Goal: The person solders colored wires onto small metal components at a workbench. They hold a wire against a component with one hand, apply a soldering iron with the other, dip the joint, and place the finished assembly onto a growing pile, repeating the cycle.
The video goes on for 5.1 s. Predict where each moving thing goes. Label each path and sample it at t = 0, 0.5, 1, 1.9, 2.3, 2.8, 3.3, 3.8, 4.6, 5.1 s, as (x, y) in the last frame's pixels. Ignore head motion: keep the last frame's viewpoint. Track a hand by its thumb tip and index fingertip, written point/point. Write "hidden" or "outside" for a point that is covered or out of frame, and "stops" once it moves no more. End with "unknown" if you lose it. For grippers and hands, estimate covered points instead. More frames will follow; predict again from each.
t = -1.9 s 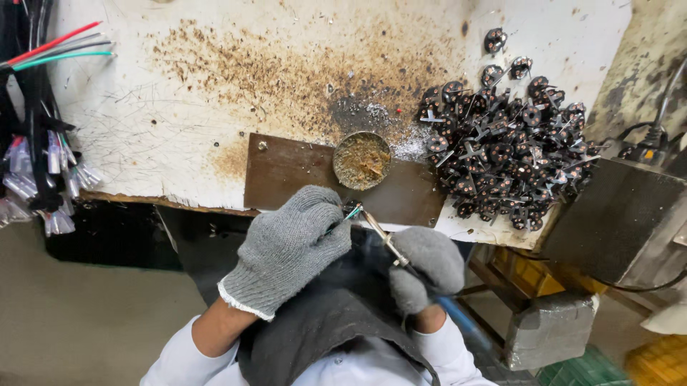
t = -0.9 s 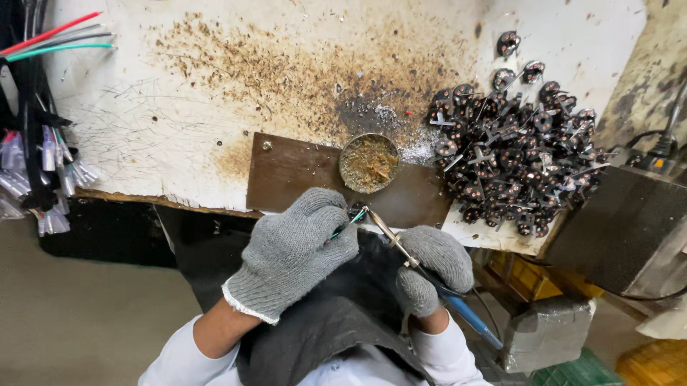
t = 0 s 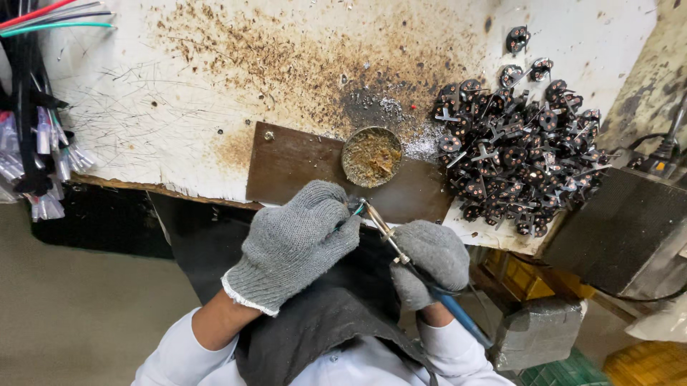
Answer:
blue-handled soldering iron: (423, 277) (479, 249) (460, 245) (454, 246) (399, 265) (426, 251) (430, 217) (414, 211) (396, 232) (377, 242)
black cable with colored wires: (346, 221) (346, 219) (348, 217) (334, 224) (344, 232) (356, 236) (318, 200) (334, 212) (335, 203) (354, 205)
round black component with terminals: (357, 206) (359, 205) (358, 203) (356, 205) (352, 217) (365, 219) (347, 204) (363, 217) stops
left hand: (355, 227)/(344, 215) (355, 225)/(341, 216) (357, 221)/(343, 216) (356, 225)/(341, 203) (345, 254)/(343, 235) (362, 261)/(354, 243) (341, 196)/(332, 191) (353, 202)/(340, 200) (352, 200)/(338, 199) (348, 209)/(348, 207)
right hand: (390, 268)/(398, 245) (470, 247)/(458, 234) (454, 224)/(472, 217) (425, 230)/(440, 198) (374, 247)/(393, 230) (372, 254)/(426, 214) (395, 193)/(433, 177) (391, 189)/(417, 175) (337, 229)/(376, 214) (351, 218)/(363, 212)

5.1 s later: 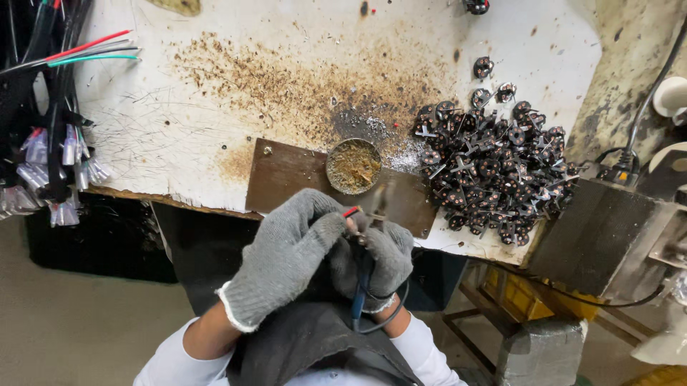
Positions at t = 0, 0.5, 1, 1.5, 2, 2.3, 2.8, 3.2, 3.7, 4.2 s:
blue-handled soldering iron: (368, 252) (373, 246) (374, 247) (373, 248) (423, 273) (412, 281) (403, 285) (403, 284) (431, 261) (417, 271)
black cable with colored wires: (346, 216) (347, 192) (332, 222) (334, 221) (341, 215) stops
round black component with terminals: (352, 226) (346, 221) (340, 215) (342, 213) stops
left hand: (340, 219)/(340, 218) (348, 205)/(337, 203) (337, 225)/(328, 218) (342, 227)/(331, 221) (344, 226)/(328, 222) (344, 232)/(328, 224) (347, 230)/(332, 221) stops
right hand: (343, 230)/(354, 224) (347, 226)/(361, 228) (347, 231)/(367, 235) (348, 230)/(360, 230) (390, 259)/(394, 243) (377, 276)/(385, 257) (371, 277)/(379, 260) (370, 277)/(377, 252) (392, 255)/(398, 238) (384, 264)/(391, 243)

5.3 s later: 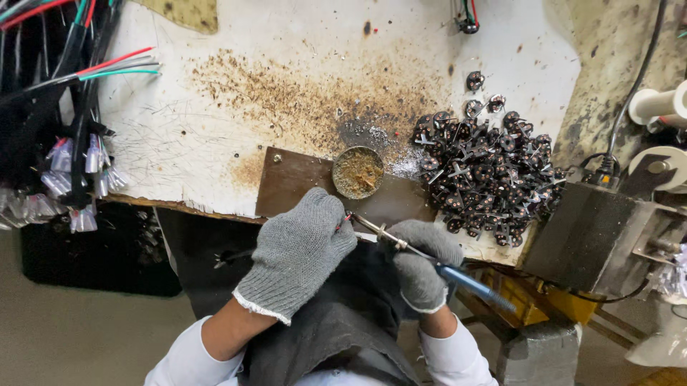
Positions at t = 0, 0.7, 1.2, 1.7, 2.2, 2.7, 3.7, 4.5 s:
blue-handled soldering iron: (427, 259) (440, 248) (405, 241) (417, 248) (385, 243) (386, 244) (387, 250) (422, 246)
black cable with colored wires: (342, 222) (347, 217) (325, 213) (293, 224) (331, 231) (332, 226) hidden hidden
round black component with terminals: (349, 216) (353, 215) (329, 210) (306, 209) (342, 218) (344, 213) hidden hidden
round black component with terminals: hidden hidden (395, 207) (384, 222) hidden hidden hidden (376, 213)
left hand: (353, 229)/(335, 223) (352, 224)/(338, 218) (326, 217)/(314, 216) (310, 218)/(292, 216) (342, 226)/(326, 225) (345, 221)/(328, 221) outside (54, 148)/(28, 140)
right hand: (392, 253)/(390, 239) (429, 216)/(434, 201) (397, 215)/(406, 204) (395, 226)/(399, 220) (373, 221)/(377, 210) (369, 238)/(368, 228) (381, 223)/(388, 216) (407, 231)/(425, 210)

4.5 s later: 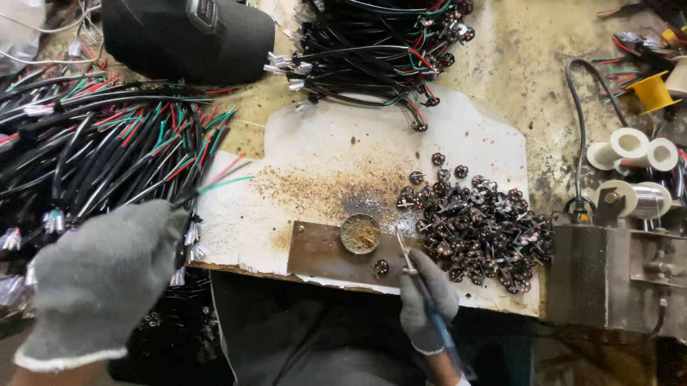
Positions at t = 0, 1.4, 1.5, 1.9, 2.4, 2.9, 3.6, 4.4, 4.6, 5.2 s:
blue-handled soldering iron: (425, 295) (421, 310) (420, 310) (425, 310) (433, 300) (390, 288) (426, 334) (439, 330) (432, 332) (432, 326)
black cable with colored wires: (188, 196) (364, 316) (353, 321) (362, 320) (348, 264) (340, 278) (340, 292) stops
round black component with terminals: (381, 267) (381, 267) (381, 267) (381, 267) (381, 267) (360, 273) stops
left hand: (177, 230)/(165, 228) (362, 328)/(363, 328) (352, 325)/(357, 313) (368, 321)/(363, 311) (355, 262)/(348, 263) (350, 277)/(344, 273) (355, 288)/(344, 284) (357, 290)/(348, 285) stops
right hand: (409, 283)/(421, 263) (385, 317)/(408, 284) (385, 318)/(406, 283) (389, 317)/(415, 282) (401, 293)/(428, 271) (369, 278)/(379, 266) (395, 319)/(398, 308) (408, 318)/(407, 307) (401, 321)/(402, 308) (403, 314)/(402, 305)

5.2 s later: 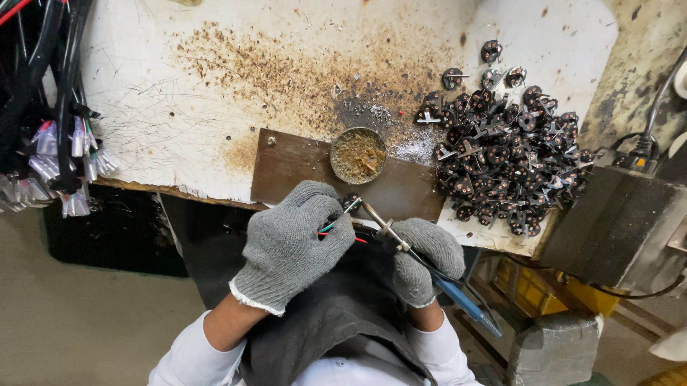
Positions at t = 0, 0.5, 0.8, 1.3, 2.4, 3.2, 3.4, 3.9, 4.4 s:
blue-handled soldering iron: (425, 265) (423, 265) (427, 265) (428, 264) (402, 275) (488, 253) (448, 240) (433, 252) (444, 270)
black cable with colored wires: (327, 227) (332, 228) (331, 228) (334, 227) (335, 228) (336, 223) (334, 223) (332, 226) (355, 243)
round black component with terminals: (350, 203) (350, 200) (352, 201) (352, 201) (351, 201) (355, 200) (353, 199) (355, 203) (358, 226)
left hand: (347, 220)/(335, 211) (349, 221)/(337, 214) (350, 221)/(337, 214) (350, 220)/(338, 214) (353, 220)/(339, 215) (354, 214)/(339, 211) (352, 215)/(339, 209) (352, 218)/(337, 204) (357, 262)/(351, 246)
right hand: (394, 250)/(392, 235) (394, 253)/(392, 236) (399, 251)/(398, 235) (398, 248)/(394, 237) (377, 264)/(389, 237) (439, 211)/(459, 190) (435, 204)/(451, 189) (401, 227)/(397, 221) (406, 247)/(430, 226)

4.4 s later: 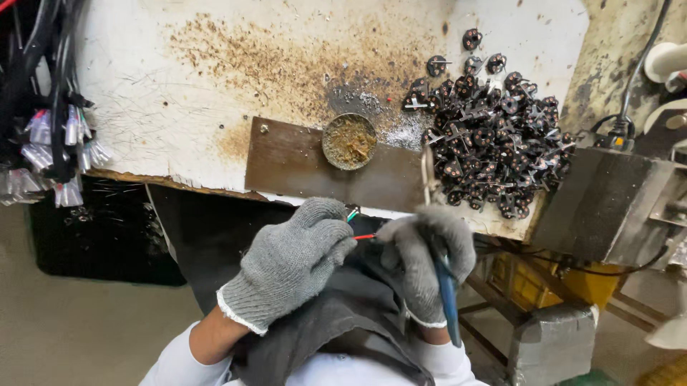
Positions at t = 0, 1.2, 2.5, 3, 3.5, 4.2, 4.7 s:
blue-handled soldering iron: (437, 252) (403, 209) (374, 225) (369, 230) (372, 227) (382, 218) (385, 221)
black cable with colored wires: (349, 229) (313, 175) (314, 183) (314, 191) (317, 185) (333, 190) (331, 208)
round black component with terminals: (351, 211) hidden (344, 200) (344, 205) (346, 200) (348, 193) (347, 194)
left hand: (351, 247)/(345, 231) (340, 173)/(324, 178) (338, 171)/(325, 175) (338, 178)/(327, 180) (339, 176)/(327, 177) (340, 195)/(332, 190) (348, 211)/(334, 199)
right hand: (399, 233)/(422, 209) (379, 188)/(384, 173) (335, 214)/(353, 204) (349, 214)/(348, 205) (338, 210)/(343, 205) (353, 201)/(360, 191) (359, 204)/(364, 195)

